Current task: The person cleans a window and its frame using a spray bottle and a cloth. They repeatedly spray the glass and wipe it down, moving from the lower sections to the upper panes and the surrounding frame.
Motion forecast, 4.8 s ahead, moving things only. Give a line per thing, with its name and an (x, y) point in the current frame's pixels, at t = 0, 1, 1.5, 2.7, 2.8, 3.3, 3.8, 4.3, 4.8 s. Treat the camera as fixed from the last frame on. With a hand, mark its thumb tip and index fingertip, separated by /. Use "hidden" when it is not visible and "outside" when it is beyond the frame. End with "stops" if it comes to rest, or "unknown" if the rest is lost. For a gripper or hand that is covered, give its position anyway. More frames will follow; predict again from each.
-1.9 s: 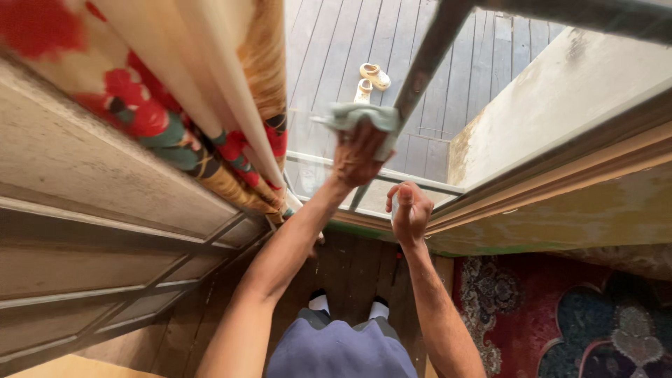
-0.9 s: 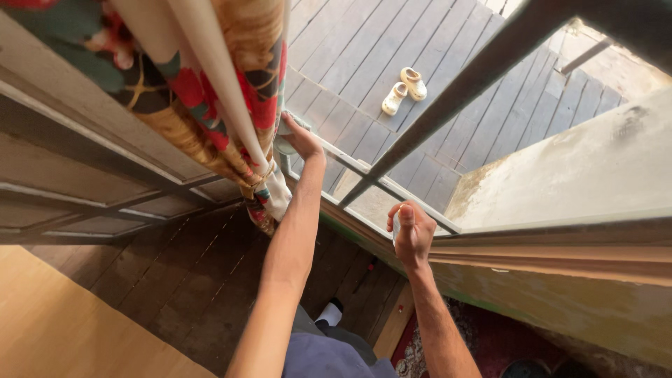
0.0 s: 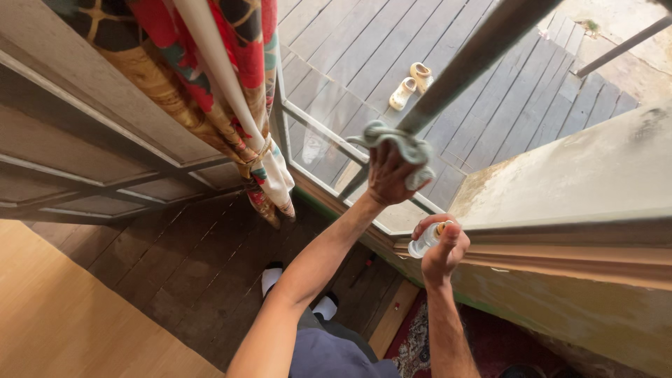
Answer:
pale green cloth: (399, 147) (308, 146) (371, 155) (441, 197) (431, 197) (358, 97) (414, 116) (492, 207) (434, 224)
clear spray bottle with gold nozzle: (427, 239) (405, 237) (427, 250) (453, 275) (461, 278) (471, 259) (473, 271) (458, 285) (457, 296)
left hand: (430, 178)/(427, 153) (314, 126)/(306, 130) (406, 175)/(375, 148) (435, 209)/(461, 216) (426, 208)/(451, 216) (385, 142)/(386, 110) (434, 167)/(446, 144) (477, 229)/(513, 232) (426, 223)/(447, 225)
right hand: (457, 229)/(423, 227) (427, 218)/(399, 226) (465, 238)/(425, 237) (496, 270)/(454, 259) (505, 272)/(463, 261) (489, 253)/(460, 247) (501, 266)/(471, 263) (495, 275)/(464, 272) (487, 288)/(457, 284)

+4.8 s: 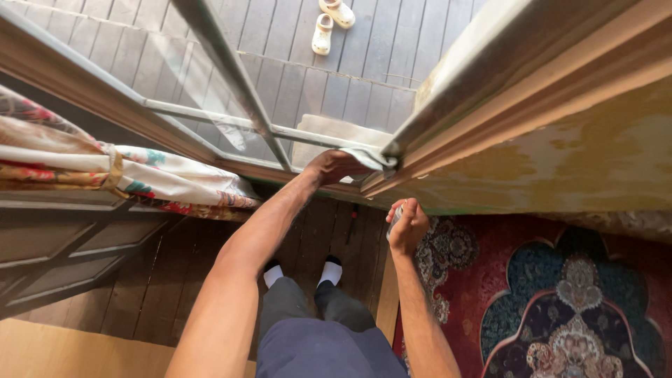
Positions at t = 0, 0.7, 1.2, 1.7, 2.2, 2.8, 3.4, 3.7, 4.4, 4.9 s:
pale green cloth: (368, 160) (248, 102) (189, 115) (245, 122) (359, 131) (375, 147) (376, 94) (256, 94) (335, 114) (361, 139)
clear spray bottle with gold nozzle: (395, 220) (364, 195) (337, 181) (374, 185) (398, 208) (388, 212) (383, 202) (378, 199) (381, 208) (374, 206)
left hand: (360, 162)/(379, 154) (301, 121)/(270, 95) (206, 113)/(201, 110) (260, 118)/(229, 114) (380, 147)/(390, 144) (346, 145)/(373, 150) (337, 100)/(376, 88) (300, 117)/(258, 88) (379, 134)/(369, 111) (333, 130)/(365, 135)
right hand: (415, 200)/(394, 209) (376, 176)/(362, 186) (320, 169)/(334, 180) (368, 166)/(368, 181) (408, 190)/(392, 204) (398, 194)/(385, 208) (400, 182)/(382, 191) (391, 179)/(376, 188) (396, 187)/(379, 196) (387, 181)/(372, 192)

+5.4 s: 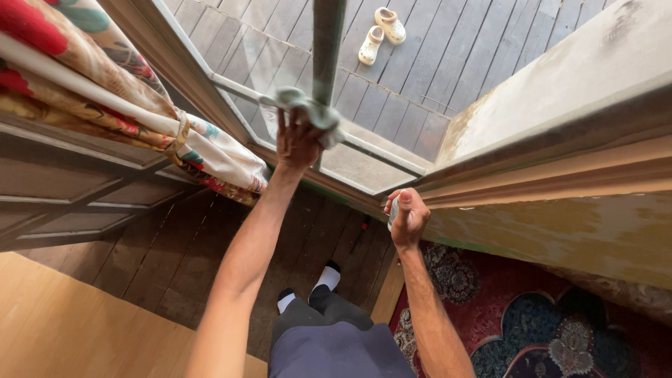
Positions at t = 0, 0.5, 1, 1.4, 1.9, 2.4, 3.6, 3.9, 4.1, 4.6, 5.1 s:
pale green cloth: (308, 110) (351, 102) (471, 149) (381, 74) outside (194, 10) outside (556, 84) (469, 112) (268, 63) (216, 36)
clear spray bottle with gold nozzle: (394, 212) (404, 220) (410, 219) (383, 194) (317, 166) (275, 153) (454, 188) (476, 221) (489, 222) (504, 82) outside
left hand: (318, 123)/(313, 103) (408, 137)/(381, 106) (460, 172)/(485, 168) (387, 111)/(403, 98) (251, 27)/outside outside (572, 61)/(641, 13) (517, 118)/(567, 116) (445, 121)/(481, 138) (296, 90)/(267, 53) (243, 59)/(197, 10)
right hand: (407, 193)/(391, 200) (422, 204)/(402, 205) (438, 201)/(409, 205) (406, 174)/(384, 177) (327, 144)/(315, 151) (278, 129)/(273, 138) (520, 185)/(463, 163) (548, 219)/(485, 197) (555, 213)/(495, 194) (490, 56)/(492, 62) outside

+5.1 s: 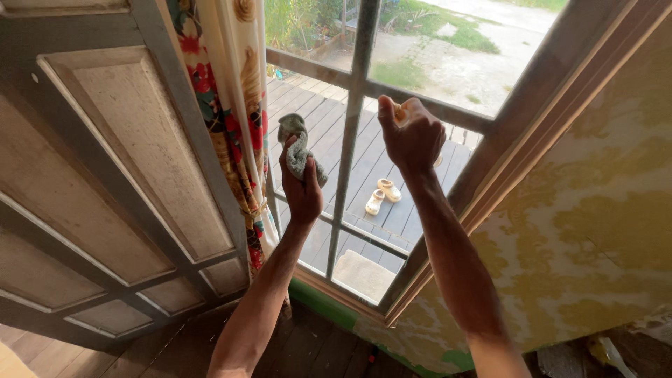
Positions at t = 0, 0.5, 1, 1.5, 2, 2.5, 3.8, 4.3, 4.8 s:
pale green cloth: (298, 150) (341, 141) (349, 132) (288, 120) (276, 124) (288, 82) (463, 179) (499, 76) (346, 62)
clear spray bottle with gold nozzle: (402, 119) (487, 147) (471, 179) (381, 117) (363, 116) (407, 144) (500, 216) (488, 197) (450, 191)
left hand: (309, 160)/(292, 140) (352, 154)/(339, 130) (360, 149)/(347, 124) (302, 134)/(288, 111) (289, 136)/(276, 116) (308, 100)/(290, 73) (467, 217)/(490, 189) (516, 133)/(533, 82) (383, 87)/(355, 53)
right hand: (385, 103)/(399, 123) (484, 115)/(482, 148) (473, 152)/(459, 175) (366, 100)/(379, 125) (350, 100)/(361, 126) (434, 74)/(416, 112) (554, 179)/(504, 197) (525, 156)/(493, 175) (478, 153)/(448, 175)

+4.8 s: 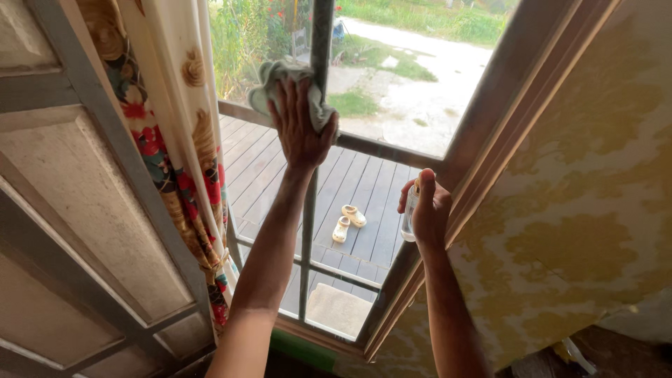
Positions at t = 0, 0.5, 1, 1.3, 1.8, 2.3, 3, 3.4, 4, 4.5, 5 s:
pale green cloth: (291, 92) (360, 109) (438, 179) (429, 194) (388, 174) (295, 108) (326, 249) (324, 293) (338, 291) (313, 276) (307, 231)
clear spray bottle with gold nozzle: (411, 213) (416, 222) (442, 242) (440, 249) (419, 233) (402, 204) (354, 247) (336, 286) (319, 306) (299, 303) (267, 253)
left hand: (332, 115)/(298, 83) (402, 142)/(390, 107) (449, 219)/(461, 195) (427, 219)/(446, 207) (390, 197)/(409, 187) (333, 129)/(309, 99) (335, 251)/(321, 225) (348, 307)/(336, 270) (329, 321)/(322, 283) (303, 320)/(299, 271) (277, 267)/(264, 226)
right hand: (432, 174)/(407, 197) (440, 187)/(413, 206) (480, 210)/(442, 224) (476, 217)/(439, 231) (443, 196)/(418, 214) (420, 166)/(399, 188) (351, 233)/(353, 231) (329, 274)/(335, 263) (366, 284)/(350, 278) (312, 292)/(296, 288) (302, 235)/(295, 232)

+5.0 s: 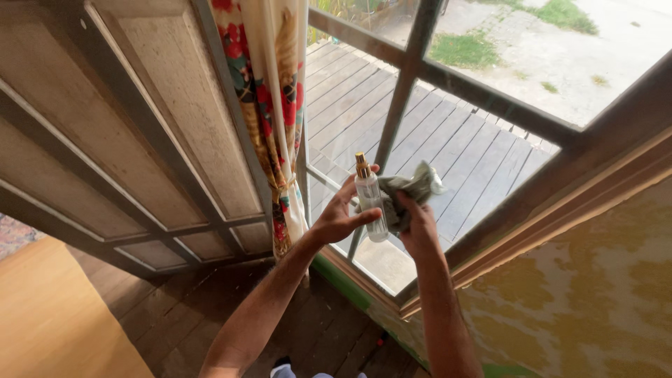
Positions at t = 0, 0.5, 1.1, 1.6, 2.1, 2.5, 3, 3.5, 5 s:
pale green cloth: (410, 192) (503, 90) (428, 62) (443, 2) (483, 37) (477, 59) (476, 62) (493, 70) (343, 47)
clear spray bottle with gold nozzle: (371, 200) (356, 77) (308, 72) (290, 63) (317, 91) (346, 86) (362, 43) (348, 23) hidden
floral curtain: (268, 100) (268, 100) (267, 62) (272, 59) (283, 92) (283, 92) (283, 92) (283, 92) (233, 59)
left hand: (378, 216)/(375, 173) (358, 96)/(353, 72) (320, 38)/(324, 58) outside/(298, 63) (295, 34)/(322, 89) (353, 35)/(364, 78) (383, 3)/(373, 55) outside/(351, 45) (299, 16)/(279, 51)
right hand: (404, 194)/(396, 189) (459, 89)/(495, 82) (361, 108)/(402, 53) (407, 40)/(413, 23) (447, 67)/(456, 43) (440, 86)/(452, 59) (441, 87)/(453, 60) (448, 91)/(477, 61) (326, 79)/(324, 48)

